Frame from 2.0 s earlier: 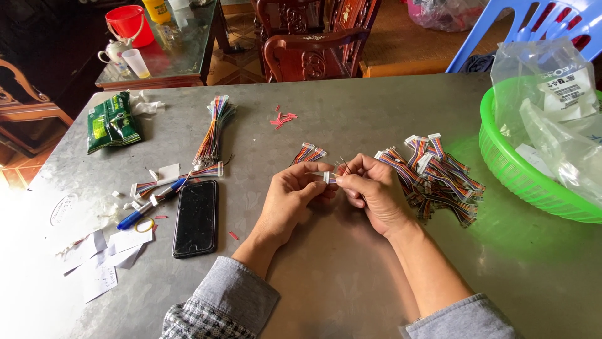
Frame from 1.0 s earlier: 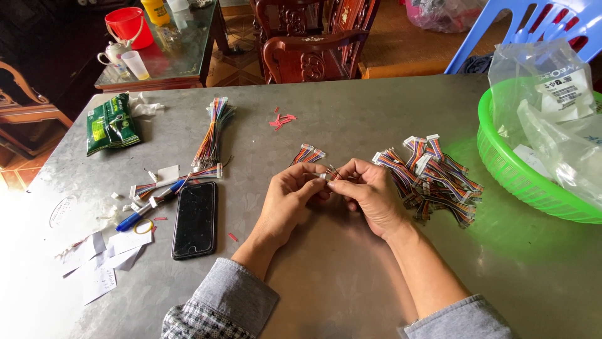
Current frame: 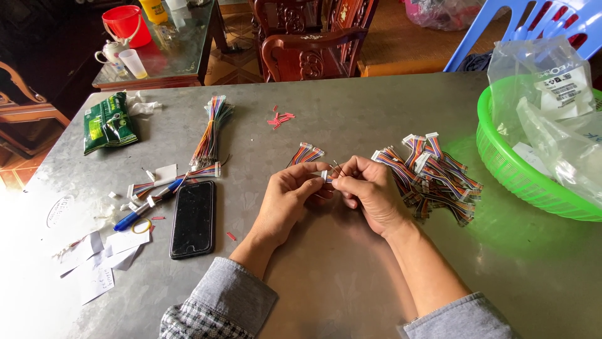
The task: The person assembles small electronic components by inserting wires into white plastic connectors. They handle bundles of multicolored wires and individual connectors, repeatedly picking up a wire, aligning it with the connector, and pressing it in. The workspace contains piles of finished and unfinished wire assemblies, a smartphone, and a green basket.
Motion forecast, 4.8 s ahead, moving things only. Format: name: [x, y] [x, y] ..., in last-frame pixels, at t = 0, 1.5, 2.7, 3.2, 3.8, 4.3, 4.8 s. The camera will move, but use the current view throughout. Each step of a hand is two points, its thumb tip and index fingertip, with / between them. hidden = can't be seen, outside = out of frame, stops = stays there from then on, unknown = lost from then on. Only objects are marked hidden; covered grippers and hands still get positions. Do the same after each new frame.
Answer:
multicolored wire harness with white connectors: [337, 175] [335, 176] [334, 177] [373, 164] [393, 169] stops
multicolored wire bundle: [312, 155] [312, 155] [312, 155] [312, 155] [318, 179] [317, 181] [328, 158]
left hand: [325, 181]/[332, 168] [321, 180]/[330, 170] [320, 182]/[329, 170] [303, 178]/[308, 157] [301, 187]/[313, 178] [295, 187]/[302, 166] [294, 189]/[299, 164]
right hand: [332, 184]/[339, 184] [335, 184]/[340, 183] [334, 184]/[337, 185] [362, 168]/[368, 170] [336, 186]/[325, 174] [336, 187]/[331, 178] [340, 171]/[342, 168]

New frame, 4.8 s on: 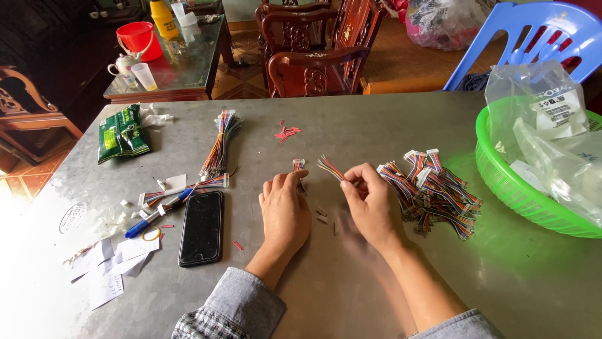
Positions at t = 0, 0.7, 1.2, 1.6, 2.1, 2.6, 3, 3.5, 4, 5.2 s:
multicolored wire bundle: [335, 171] [328, 188] [358, 165] [345, 167] [345, 170] [353, 181] [354, 179] [357, 183] [351, 177] [345, 183]
small white plastic connector: [322, 212] [322, 212] [322, 212] [322, 212] [322, 212] [322, 212] [322, 212] [336, 203] [327, 190] [331, 187]
left hand: [300, 200]/[306, 176] [301, 198]/[311, 186] [310, 207]/[307, 197] [318, 206]/[315, 203] [328, 197]/[330, 203] [339, 205]/[337, 211] [328, 217]/[324, 205] [332, 207]/[326, 204] [329, 192]/[326, 188] [330, 192]/[328, 182]
right hand: [345, 184]/[347, 182] [326, 193]/[326, 190] [356, 173]/[358, 173] [344, 177]/[348, 175] [330, 182]/[331, 180] [336, 183]/[338, 182] [344, 168]/[345, 176] [344, 175]/[344, 176] [341, 184]/[344, 184] [333, 189]/[337, 187]

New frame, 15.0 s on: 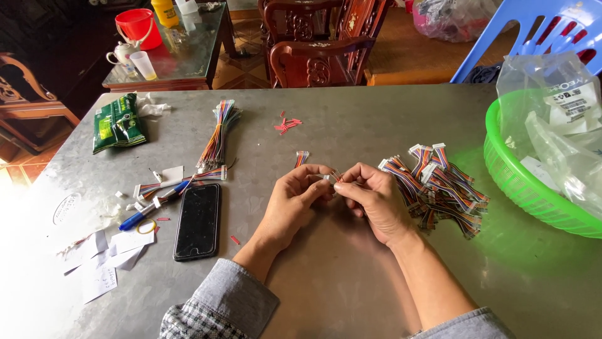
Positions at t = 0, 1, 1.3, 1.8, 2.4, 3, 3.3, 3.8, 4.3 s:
multicolored wire bundle: [340, 180] [343, 182] [342, 183] [347, 191] [343, 185] stops

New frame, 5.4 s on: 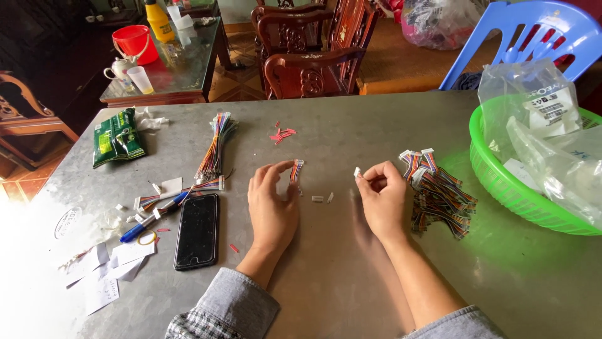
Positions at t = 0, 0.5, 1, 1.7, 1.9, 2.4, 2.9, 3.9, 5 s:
multicolored wire bundle: [373, 180] [370, 184] [396, 185] stops
multicolored wire bundle: [295, 174] [310, 187] [325, 184] [330, 172] [339, 171] [341, 182] [341, 176] [341, 175] [333, 186]
small white plastic connector: [317, 199] [317, 199] [317, 199] [317, 199] [317, 197] [317, 194] [318, 190] [313, 182] [318, 184]
left hand: [295, 187]/[292, 164] [294, 200]/[300, 178] [310, 189]/[324, 168] [321, 186]/[320, 189] [329, 194]/[328, 195] [318, 202]/[316, 200] [322, 195]/[322, 191] [317, 185]/[317, 178] [317, 182]/[323, 178]
right hand: [359, 179]/[365, 181] [353, 181]/[359, 182] [332, 186]/[328, 182] [329, 178]/[328, 187] [327, 180]/[328, 181] [331, 181]/[336, 186] [339, 183]/[340, 183] [330, 181]/[334, 182] [322, 193]/[328, 191]

